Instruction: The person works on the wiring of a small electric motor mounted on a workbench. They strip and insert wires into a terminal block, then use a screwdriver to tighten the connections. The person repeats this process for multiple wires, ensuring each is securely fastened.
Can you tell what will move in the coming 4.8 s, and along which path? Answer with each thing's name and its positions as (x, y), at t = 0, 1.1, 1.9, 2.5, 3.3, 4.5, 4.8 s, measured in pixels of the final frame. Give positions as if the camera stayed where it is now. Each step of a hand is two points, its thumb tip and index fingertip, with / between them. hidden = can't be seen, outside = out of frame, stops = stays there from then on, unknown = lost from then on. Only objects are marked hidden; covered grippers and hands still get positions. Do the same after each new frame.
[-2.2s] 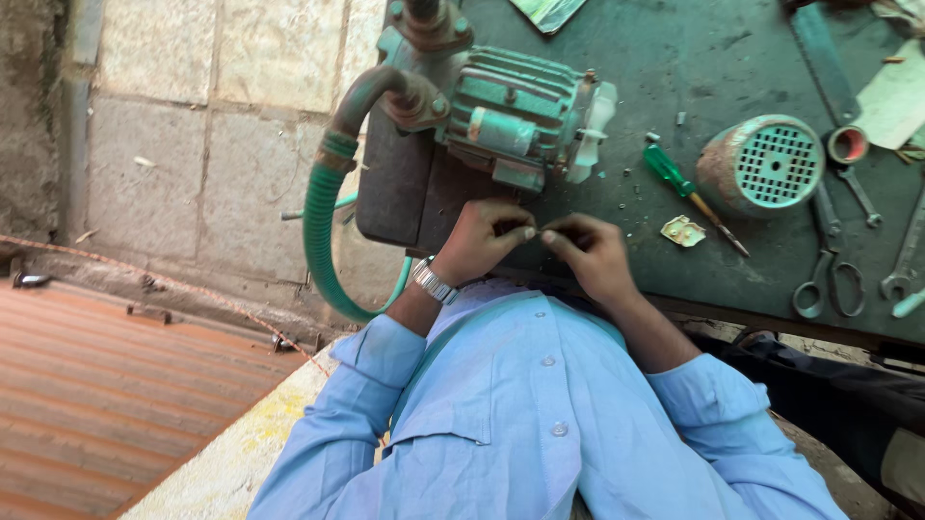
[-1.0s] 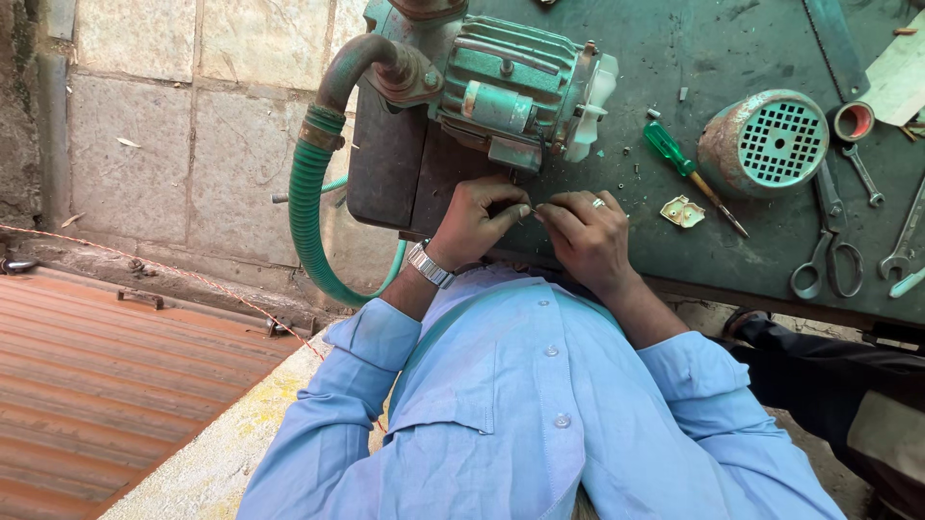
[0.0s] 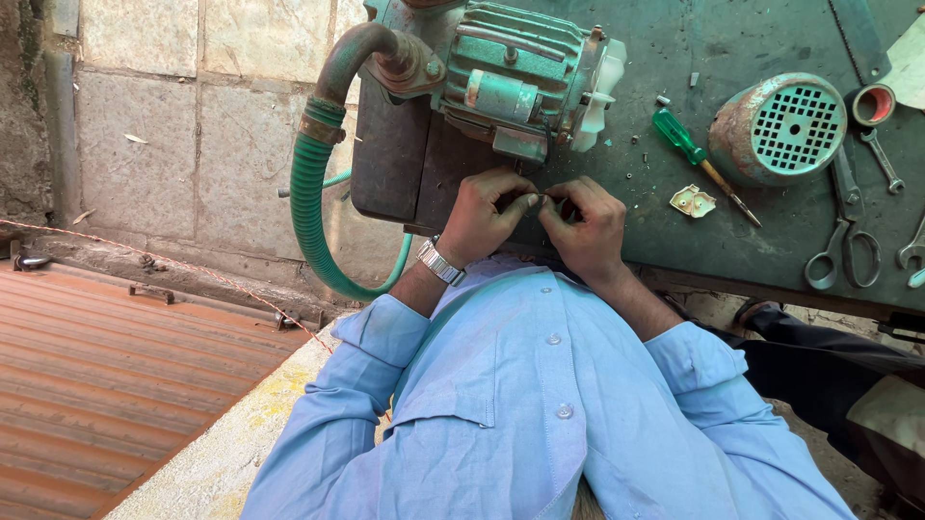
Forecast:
left hand: (532, 201)/(531, 193) (534, 196)/(534, 192) (509, 185)/(518, 181) (528, 200)/(527, 199) (522, 205)/(508, 193) (545, 198)/(547, 185) (544, 195)/(549, 185)
right hand: (546, 201)/(552, 196) (550, 189)/(543, 188) (528, 219)/(533, 210) (539, 220)/(547, 218) (546, 220)/(550, 217) (558, 198)/(562, 190) (559, 191)/(566, 188)

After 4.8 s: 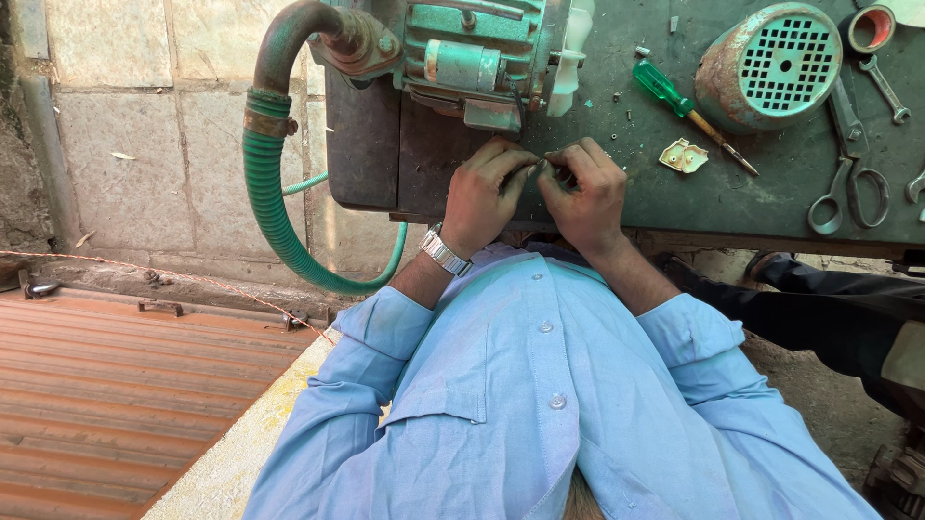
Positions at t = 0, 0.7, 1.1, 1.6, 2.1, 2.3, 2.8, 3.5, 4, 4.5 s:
small terminal block with screws: (589, 162) (589, 162) (589, 162) (589, 162) (589, 162) (589, 162) (589, 162) (589, 162) (606, 154) (574, 177)
left hand: (529, 172)/(532, 160) (527, 169)/(529, 159) (530, 168)/(531, 160) (500, 175)/(501, 182) (518, 178)/(518, 179) (513, 171)/(514, 174) (522, 175)/(524, 160) (521, 174)/(523, 162) (518, 174)/(523, 156) (517, 183)/(527, 159)
right hand: (544, 166)/(551, 161) (543, 172)/(541, 165) (541, 168)/(543, 164) (533, 188)/(534, 188) (536, 190)/(533, 192) (533, 188)/(532, 191) (535, 176)/(541, 166) (640, 147)/(647, 134) (595, 168)/(604, 154) (574, 188)/(576, 160)

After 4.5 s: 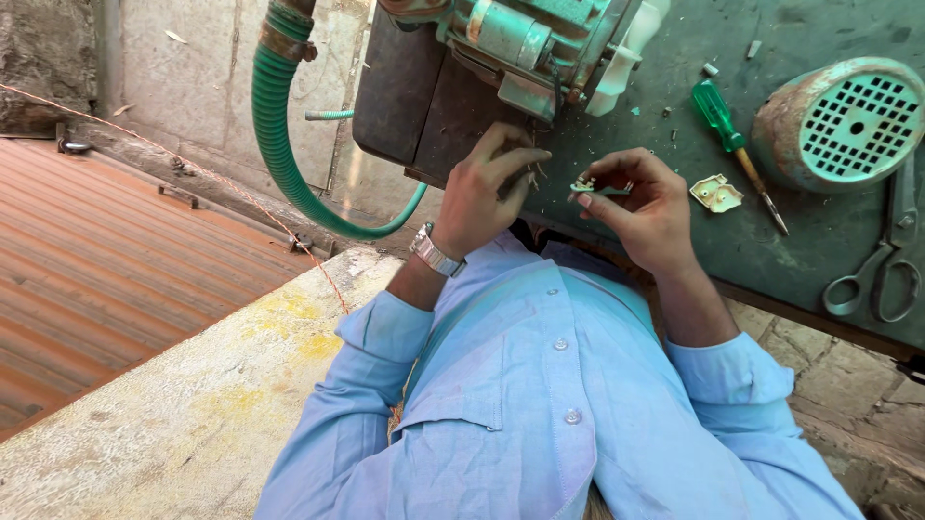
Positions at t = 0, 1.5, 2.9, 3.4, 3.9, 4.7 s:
small terminal block with screws: (582, 186) (565, 174) (556, 173) (558, 172) (557, 172) hidden
left hand: (529, 179)/(544, 156) (544, 176)/(550, 163) (537, 160)/(541, 159) (542, 170)/(542, 163) (540, 165)/(541, 162) (548, 159)/(547, 162)
right hand: (583, 199)/(594, 171) (567, 185)/(582, 163) (560, 186)/(564, 166) (560, 184)/(564, 167) (558, 185)/(564, 166) (559, 176)/(563, 170)

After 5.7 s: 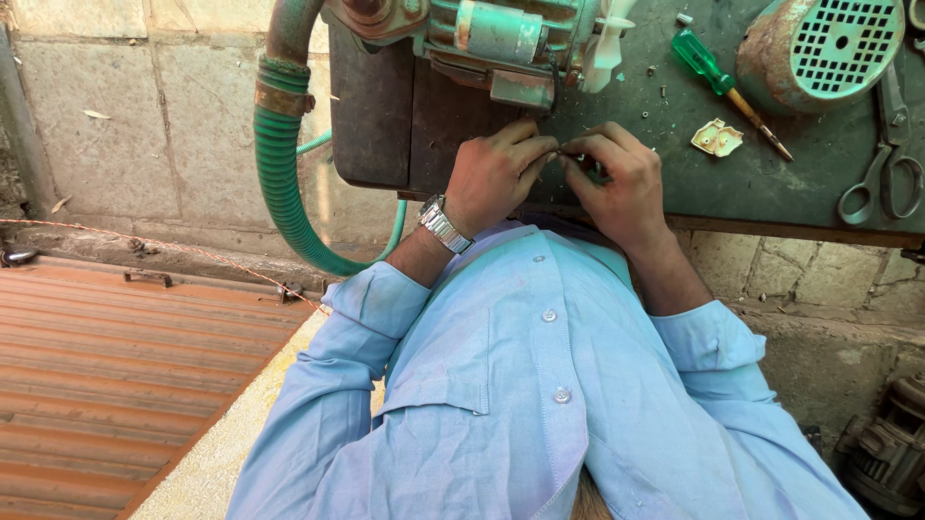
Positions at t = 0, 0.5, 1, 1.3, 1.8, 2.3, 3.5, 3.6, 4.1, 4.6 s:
right hand: (564, 161)/(569, 146) (568, 158)/(573, 151) (565, 149)/(573, 140) (569, 158)/(570, 151) (567, 154)/(563, 143) (570, 150)/(569, 145) (568, 154)/(569, 146) (571, 151)/(570, 145) (606, 156)/(606, 127) (588, 169)/(591, 147)

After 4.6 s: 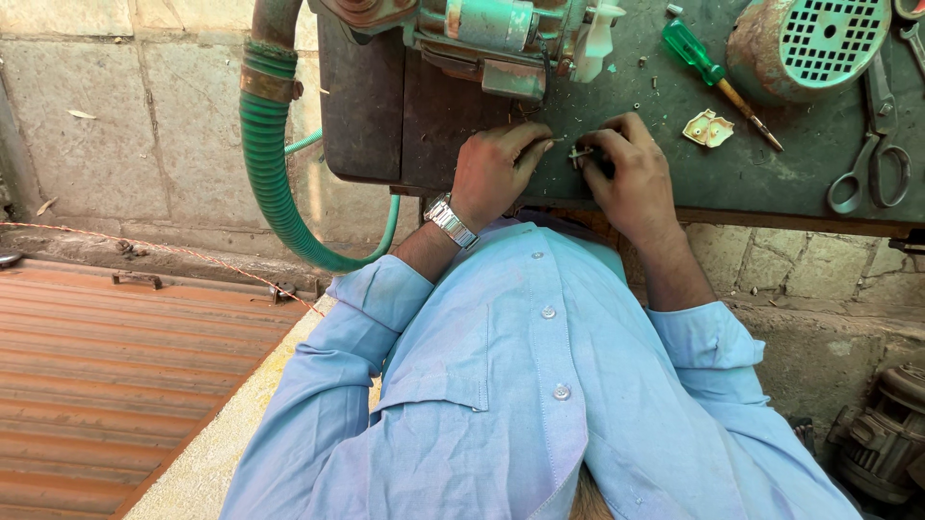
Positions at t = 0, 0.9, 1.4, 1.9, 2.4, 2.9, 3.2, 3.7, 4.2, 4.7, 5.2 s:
small terminal block with screws: (581, 153) (571, 140) (566, 144) (558, 148) (559, 146) (555, 145) (557, 146) (552, 146) (554, 147) (545, 149) (543, 150)
left hand: (550, 146)/(547, 135) (552, 148)/(553, 135) (549, 149)/(550, 134) (534, 164)/(539, 150) (511, 143)/(492, 140) (535, 140)/(538, 138) (541, 146)/(540, 139) stops
right hand: (585, 162)/(588, 139) (577, 148)/(575, 128) (571, 153)/(572, 132) (562, 156)/(560, 139) (559, 156)/(561, 137) (559, 155)/(562, 140) (558, 154)/(559, 140) (555, 154)/(555, 137) (554, 154)/(554, 139) (551, 143)/(548, 135) (551, 145)/(555, 138)

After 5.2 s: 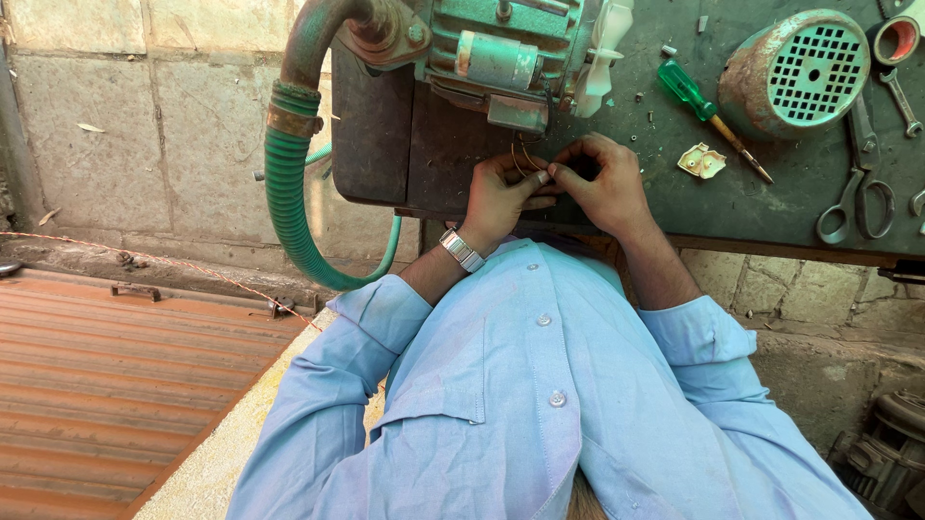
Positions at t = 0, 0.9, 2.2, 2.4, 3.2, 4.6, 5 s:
green-handled screwdriver: (713, 118) (713, 118) (713, 118) (713, 118) (713, 118) (782, 97) (661, 170)
small terminal block with screws: (549, 175) (548, 180) (524, 188) (521, 189) (518, 188) (513, 187) (508, 181)
thin orange motor wire: (528, 157) (530, 161) (511, 158) stops
left hand: (542, 174)/(547, 164) (543, 176)/(547, 168) (522, 190)/(521, 179) (516, 189)/(515, 178) (507, 179)/(510, 169) (510, 184)/(506, 159) (509, 193)/(505, 162)
right hand: (557, 170)/(561, 163) (557, 173)/(562, 168) (527, 165)/(535, 172) (537, 165)/(535, 162) (524, 180)/(527, 170) (805, 97)/(857, 33) (667, 208)/(687, 174)

